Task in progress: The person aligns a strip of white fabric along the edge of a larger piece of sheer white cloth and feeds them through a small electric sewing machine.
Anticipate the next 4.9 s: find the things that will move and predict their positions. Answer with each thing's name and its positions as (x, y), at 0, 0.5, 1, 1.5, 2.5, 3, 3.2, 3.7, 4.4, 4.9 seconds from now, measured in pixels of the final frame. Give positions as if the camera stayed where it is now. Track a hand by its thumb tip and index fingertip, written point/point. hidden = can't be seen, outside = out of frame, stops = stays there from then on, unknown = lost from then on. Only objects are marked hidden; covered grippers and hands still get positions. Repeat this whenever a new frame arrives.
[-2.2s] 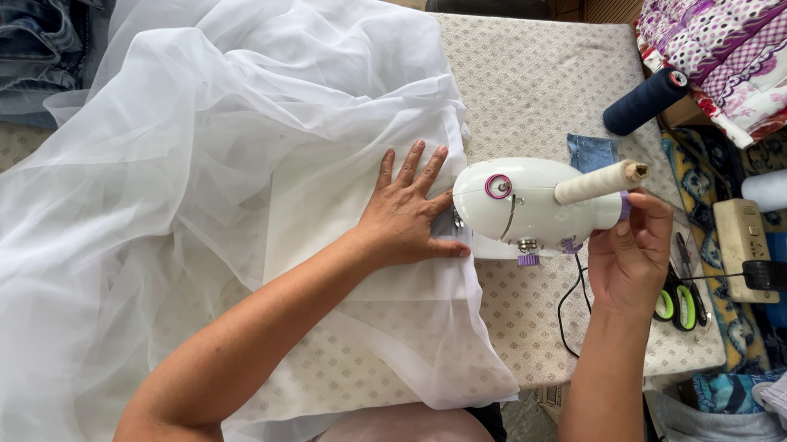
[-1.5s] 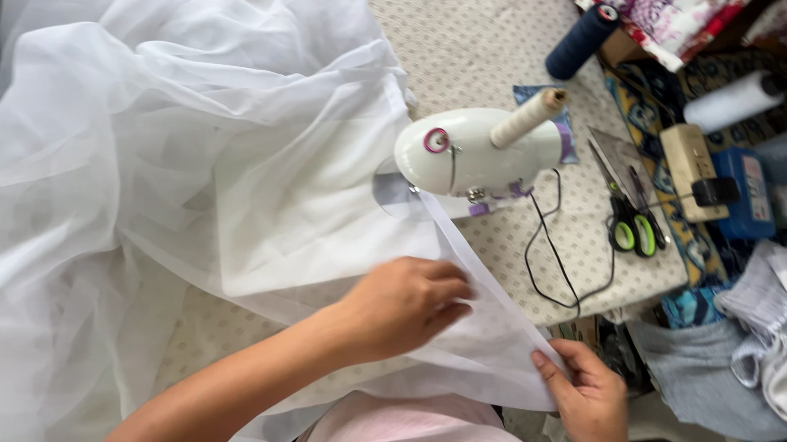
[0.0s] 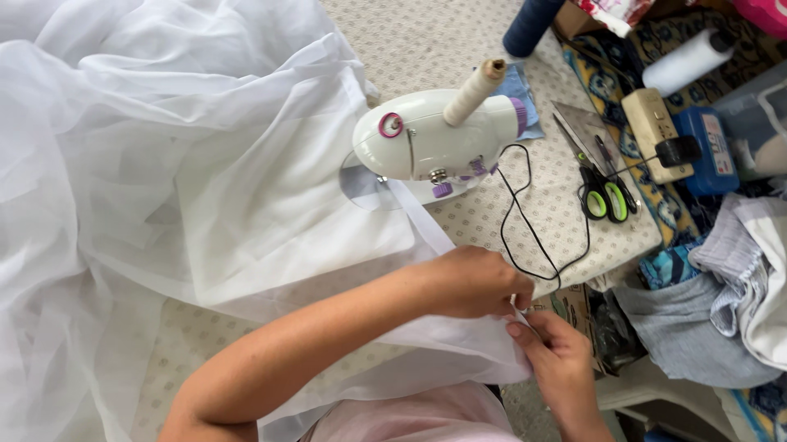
sheer white cloth: (197, 209) (180, 238) (160, 261) (161, 266) (112, 235) (133, 232) (140, 242) (151, 268) (156, 262) (153, 259)
left hand: (511, 319)/(519, 308) (413, 295)/(424, 276) (445, 248)/(446, 256) (214, 269)/(140, 243) outside (100, 107)/(107, 97) (277, 212)/(284, 203) (395, 242)/(386, 254) (406, 257)/(380, 263) (401, 257)/(389, 271)
right hand: (510, 329)/(513, 321) (529, 325)/(533, 322) (517, 334)/(524, 333) (523, 326)/(528, 325) (462, 367)/(460, 371) (423, 376)/(418, 376) (427, 386)/(421, 384) (418, 403)/(421, 404) (401, 417)/(409, 404) (396, 419)/(409, 405)

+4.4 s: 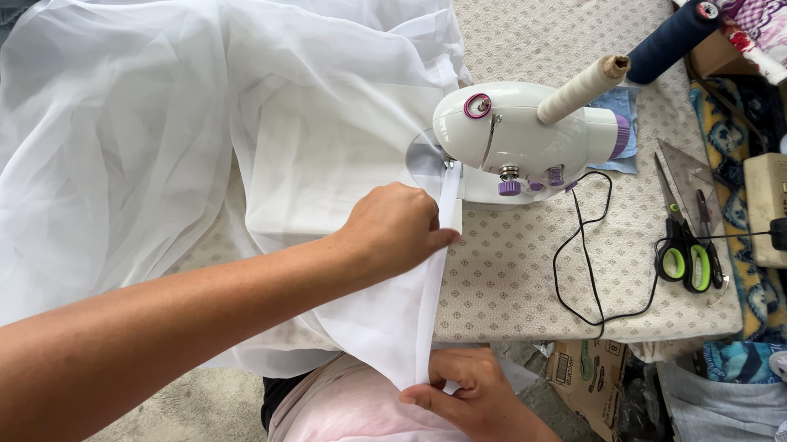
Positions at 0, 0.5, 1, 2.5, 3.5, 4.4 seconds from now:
sheer white cloth: (228, 172) (226, 169) (222, 176) (203, 154) (215, 149) (211, 134)
left hand: (455, 242)/(427, 241) (451, 241)/(434, 251) (447, 262)/(451, 259) (264, 218)/(214, 172) (447, 190)/(446, 126) (442, 190)/(443, 121)
right hand: (403, 396)/(414, 387) (397, 396)/(415, 388) (477, 251)/(472, 252) (433, 244)/(444, 207) (429, 242)/(441, 209) (422, 237)/(432, 205)

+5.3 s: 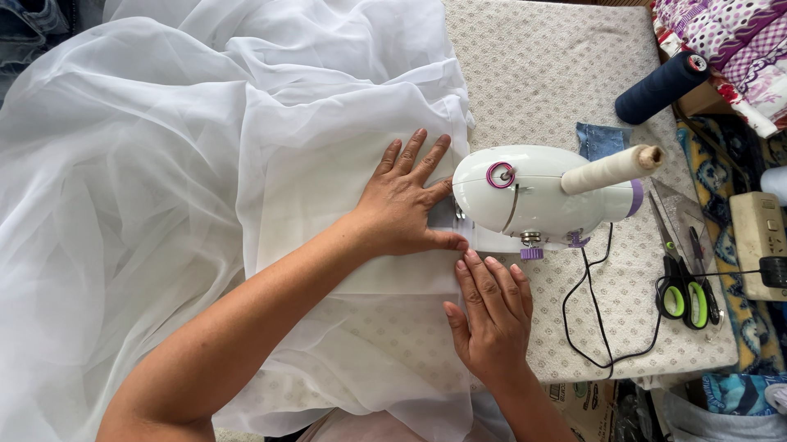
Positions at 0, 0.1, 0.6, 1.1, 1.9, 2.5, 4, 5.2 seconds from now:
left hand: (467, 250)/(464, 171) (466, 249)/(464, 171) (470, 244)/(474, 168) (466, 247)/(467, 185) (465, 239)/(462, 180) (466, 232)/(463, 195) (466, 237)/(465, 181) (466, 234)/(462, 190)

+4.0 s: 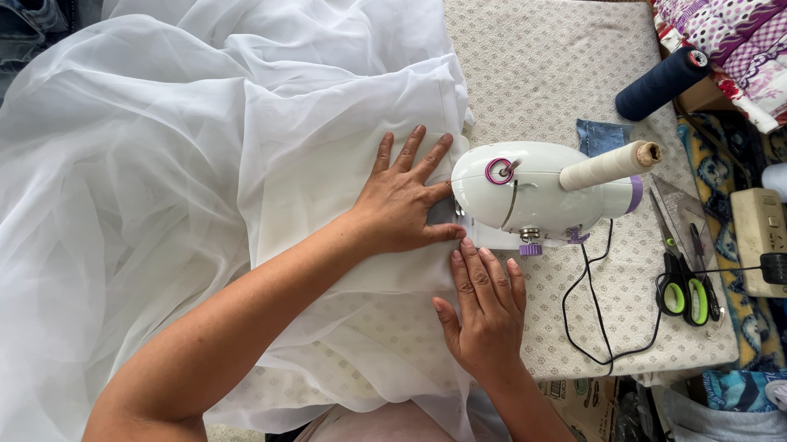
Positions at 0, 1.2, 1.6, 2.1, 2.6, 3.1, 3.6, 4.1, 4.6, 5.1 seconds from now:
sheer white cloth: (234, 209) (234, 211) (237, 210) (236, 210) (235, 206) (231, 207) (235, 206) (230, 207) (244, 203) (278, 217)
left hand: (465, 234)/(464, 177) (465, 231)/(461, 187) (465, 232)/(458, 188) (466, 232)/(459, 187) (463, 237)/(462, 183) (465, 237)/(464, 179) (466, 237)/(466, 177) (464, 241)/(463, 183) (459, 271)/(467, 247) (575, 382)/(597, 373)
right hand: (435, 295)/(457, 253) (434, 295)/(456, 251) (435, 297)/(457, 253) (450, 301)/(462, 262) (649, 164)/(614, 166) (633, 212)/(641, 193) (656, 171)/(641, 167) (651, 203)/(628, 193) (493, 389)/(497, 364) outside/(622, 431)

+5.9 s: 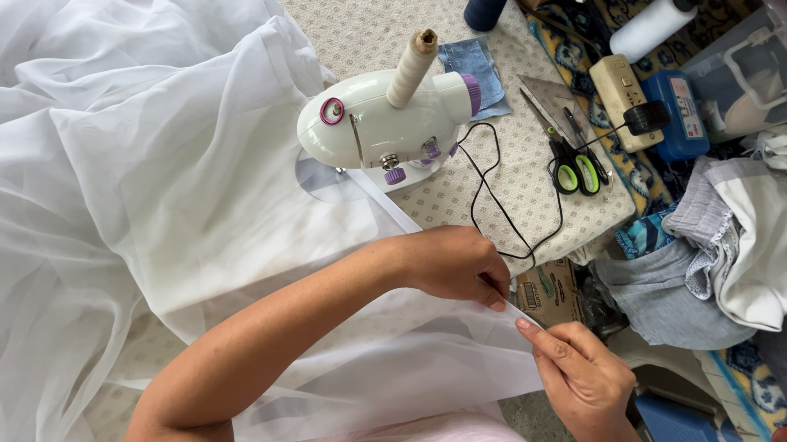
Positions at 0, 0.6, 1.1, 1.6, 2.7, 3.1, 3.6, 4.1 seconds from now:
sheer white cloth: (178, 221) (175, 223) (178, 234) (170, 259) (157, 267) (131, 275) (116, 282) (124, 279)
left hand: (498, 310)/(500, 304) (488, 309)/(495, 303) (441, 278)/(452, 264) (481, 335)/(479, 343) (482, 354)/(487, 355) (371, 291)/(376, 275) (383, 236)/(361, 207) (149, 243)/(44, 223)
right hand: (535, 341)/(526, 319) (499, 319)/(501, 315) (506, 334)/(503, 313) (488, 358)/(486, 347) (460, 330)/(459, 298) (469, 340)/(469, 304) (459, 348)/(460, 318) (421, 363)/(410, 337)

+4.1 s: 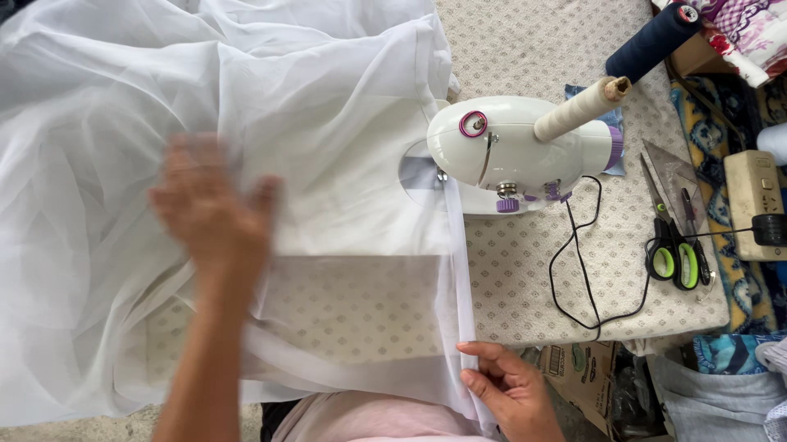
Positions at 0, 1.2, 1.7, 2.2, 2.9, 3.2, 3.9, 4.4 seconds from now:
sheer white cloth: (234, 203) (213, 169) (213, 154) (221, 160) (213, 181) (221, 181) stops
left hand: (273, 179)/(206, 135) (150, 69)/(138, 50) (427, 76)/(397, 29) (442, 72)/(443, 45) (463, 216)/(448, 147) (461, 223)/(451, 144) (460, 218)/(449, 137) (458, 212)/(444, 133)
right hand: (466, 377)/(461, 349) (450, 371)/(446, 338) (451, 369)/(448, 337) (450, 368)/(446, 337) (452, 373)/(449, 328) (458, 377)/(460, 325) (459, 370)/(460, 322) (459, 366)/(461, 317)

